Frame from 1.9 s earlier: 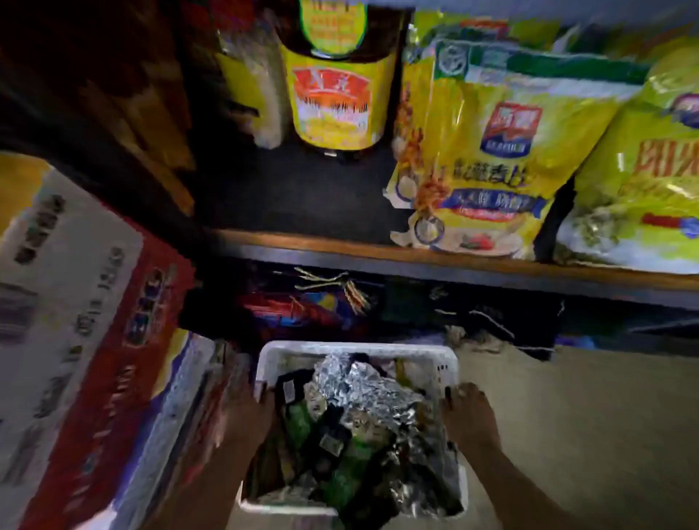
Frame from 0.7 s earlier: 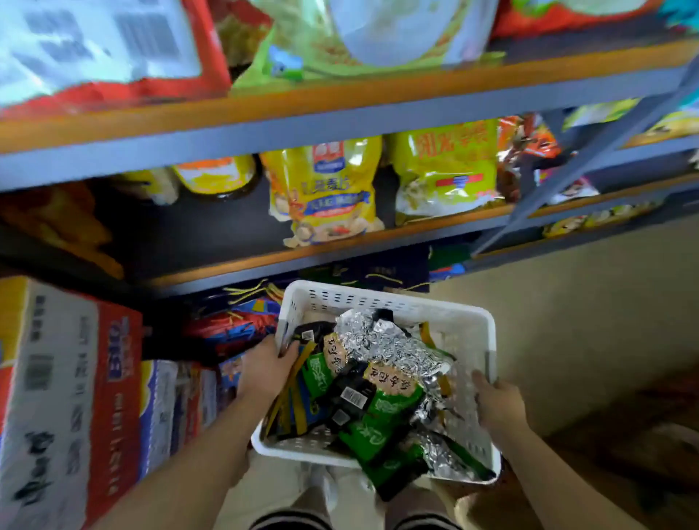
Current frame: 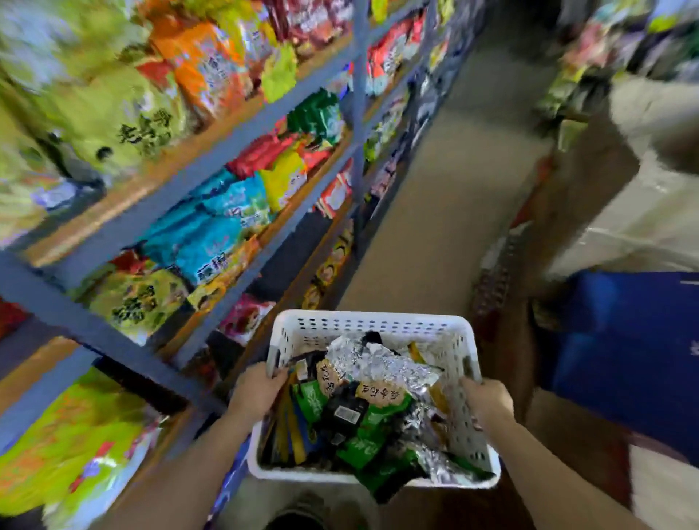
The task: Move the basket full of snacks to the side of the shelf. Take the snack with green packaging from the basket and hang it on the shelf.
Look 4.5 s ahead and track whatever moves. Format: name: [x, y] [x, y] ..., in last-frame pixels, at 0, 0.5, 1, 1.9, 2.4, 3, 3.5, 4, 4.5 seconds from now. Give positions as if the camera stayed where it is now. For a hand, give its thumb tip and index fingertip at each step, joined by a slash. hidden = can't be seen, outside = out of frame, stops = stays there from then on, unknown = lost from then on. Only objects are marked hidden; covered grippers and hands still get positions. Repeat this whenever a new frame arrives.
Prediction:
white plastic basket: [374, 399] [435, 223] [484, 135] [558, 80] [631, 68] outside [695, 168] [681, 182] [679, 187]
left hand: [287, 367]/[277, 385] [387, 175]/[381, 180] [450, 95]/[445, 102] [544, 47]/[542, 42] [626, 33]/[620, 32] outside outside [691, 155]/[687, 157] [665, 163]/[677, 167]
right hand: [464, 378]/[463, 393] [499, 205]/[499, 209] [537, 116]/[534, 125] [596, 71]/[594, 71] [663, 58]/[661, 56] outside outside outside outside

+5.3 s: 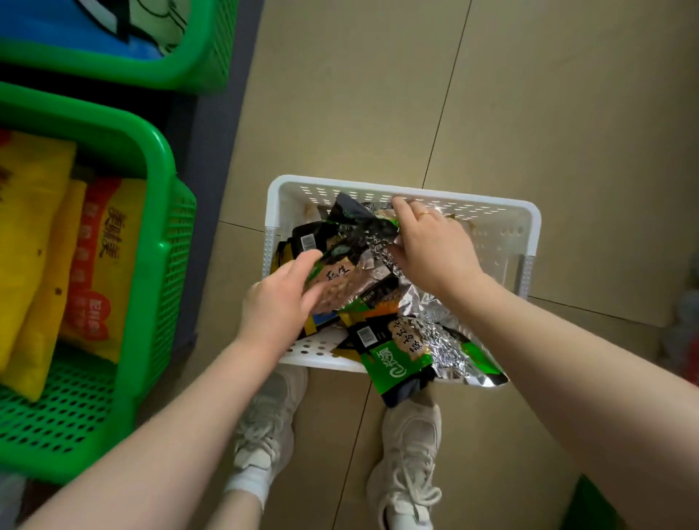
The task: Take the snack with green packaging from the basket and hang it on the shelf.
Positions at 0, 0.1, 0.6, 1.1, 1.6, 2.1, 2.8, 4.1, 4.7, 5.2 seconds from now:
green and black peanut packet: [377, 235] [374, 234] [467, 247] hidden hidden hidden hidden hidden hidden hidden
green and black peanut packet: [344, 279] [339, 280] [323, 322] hidden hidden hidden hidden hidden hidden hidden
green and black peanut packet: [421, 352] [421, 352] [421, 352] [421, 352] [421, 352] [421, 352] [421, 352] [421, 352] [417, 358] [445, 333]
green and black peanut packet: [315, 240] [315, 240] [315, 240] [315, 240] [315, 240] [315, 240] [315, 240] [315, 240] [315, 240] [362, 248]
left hand: [316, 282]/[318, 253] [315, 284]/[306, 257] [266, 321]/[264, 308] unknown
right hand: [392, 239]/[397, 194] [389, 245]/[391, 201] [464, 274]/[504, 223] unknown

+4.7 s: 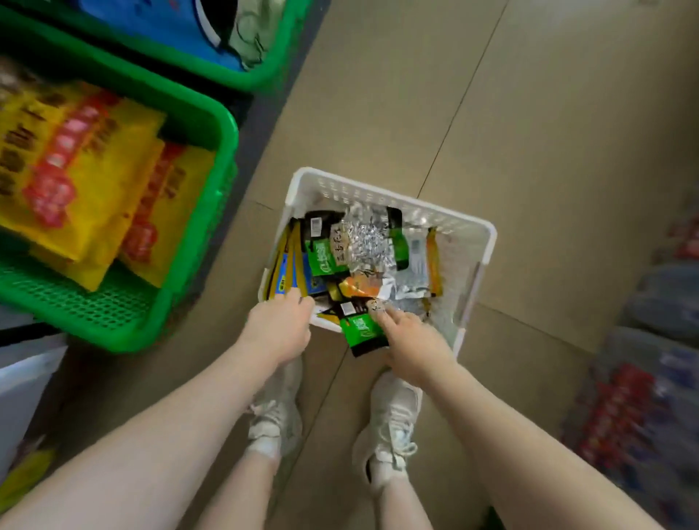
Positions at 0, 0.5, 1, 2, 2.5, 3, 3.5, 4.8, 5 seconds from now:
green and black peanut packet: [382, 326] [410, 312] [401, 295] hidden hidden hidden hidden hidden hidden
left hand: [305, 318]/[303, 304] [321, 265]/[305, 242] [330, 240]/[316, 230] unknown
right hand: [393, 345]/[377, 304] [392, 309]/[395, 292] [395, 292]/[401, 277] unknown

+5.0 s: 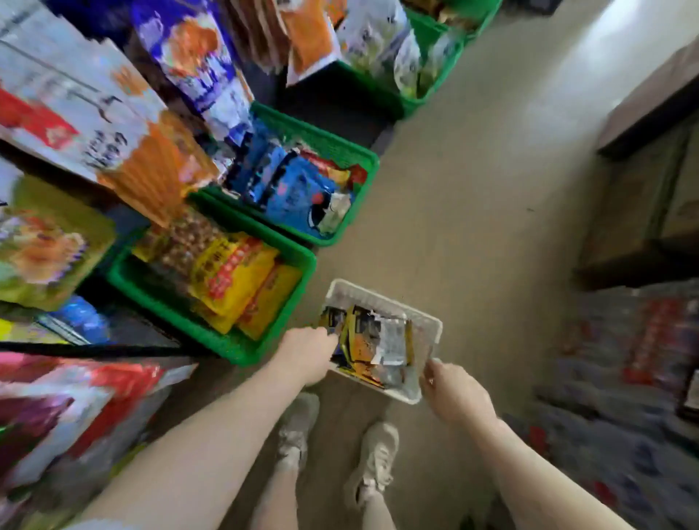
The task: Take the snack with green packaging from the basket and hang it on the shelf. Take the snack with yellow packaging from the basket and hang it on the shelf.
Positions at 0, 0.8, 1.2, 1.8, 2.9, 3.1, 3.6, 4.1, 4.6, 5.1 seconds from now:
yellow-orange peanut packet: [377, 344] [379, 351] [380, 345] [407, 287] hidden hidden hidden hidden hidden hidden
blue and yellow peanut packet: hidden [360, 323] [366, 321] [331, 267] hidden hidden hidden hidden hidden hidden
left hand: [324, 345]/[327, 337] [338, 339]/[342, 329] [354, 328]/[346, 324] [313, 270]/[312, 262] unknown
right hand: [423, 373]/[428, 375] [382, 346]/[387, 332] [387, 344]/[392, 344] [410, 275]/[412, 273] unknown

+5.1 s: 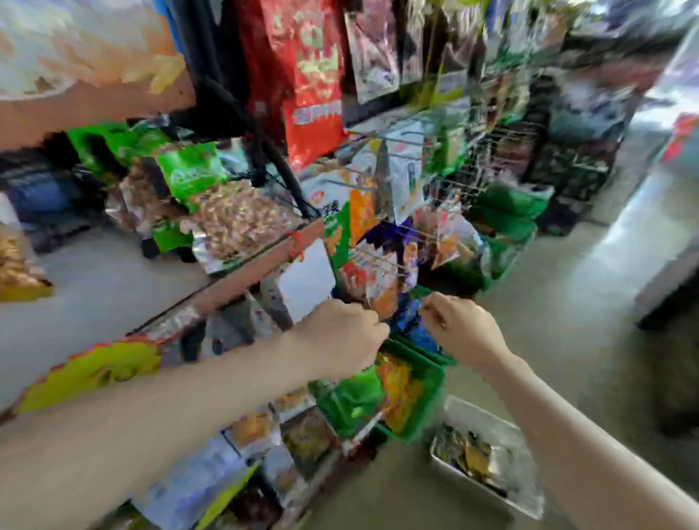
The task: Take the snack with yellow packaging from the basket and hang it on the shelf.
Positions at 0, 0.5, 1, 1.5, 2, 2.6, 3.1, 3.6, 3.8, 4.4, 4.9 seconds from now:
yellow-orange peanut packet: [489, 444] [489, 444] [489, 444] [495, 445] [511, 436] [544, 322] [451, 219] [178, 99] [136, 191] [67, 277] [52, 263]
yellow-orange peanut packet: [485, 477] [485, 477] [485, 477] [485, 477] [490, 473] [487, 358] [399, 325] [3, 293] outside outside outside
left hand: [367, 347]/[353, 349] [500, 405]/[492, 408] [463, 445]/[460, 447] [449, 459]/[460, 459] [462, 462]/[474, 459] [480, 350]/[477, 340] [372, 318]/[387, 284] outside outside outside [242, 300]/[235, 306]
right hand: [419, 307]/[424, 309] [581, 429]/[589, 437] [500, 461]/[495, 455] [493, 456]/[490, 453] [528, 431]/[523, 430] [555, 301]/[560, 306] [473, 152]/[489, 170] outside/[216, 3] [130, 70]/[140, 98] [67, 218]/[81, 194] [352, 325]/[370, 337]

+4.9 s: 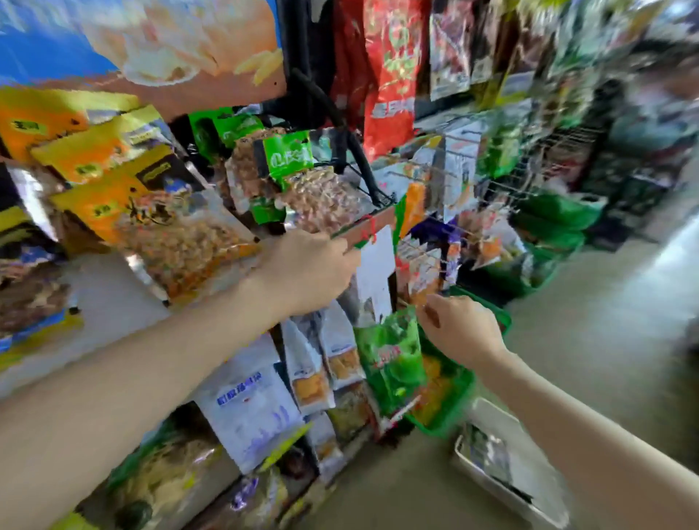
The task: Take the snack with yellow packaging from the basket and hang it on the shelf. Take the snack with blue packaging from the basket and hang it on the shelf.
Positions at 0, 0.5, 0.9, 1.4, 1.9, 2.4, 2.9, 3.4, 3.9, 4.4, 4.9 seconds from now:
yellow-orange peanut packet: [510, 482] [510, 482] [510, 482] [508, 479] [533, 452] [523, 461] [585, 402] [608, 311] [447, 302] [200, 205] [177, 230]
blue and yellow peanut packet: [486, 449] [486, 449] [486, 449] [486, 449] [495, 458] [501, 461] [538, 422] [551, 367] [424, 505] outside outside
left hand: [329, 269]/[325, 273] [519, 391]/[509, 389] [507, 434]/[503, 435] [480, 441]/[485, 436] [487, 441]/[489, 432] [493, 456]/[494, 451] [531, 406]/[532, 408] [539, 357]/[527, 351] [394, 467]/[355, 433] outside outside
right hand: [417, 304]/[433, 317] [614, 411]/[617, 420] [578, 472]/[578, 476] [522, 498]/[519, 495] [545, 459]/[542, 465] [544, 473]/[539, 471] [599, 402]/[591, 403] [596, 282]/[598, 289] [439, 225]/[444, 241] [114, 71]/[173, 98] [106, 165]/[127, 158]

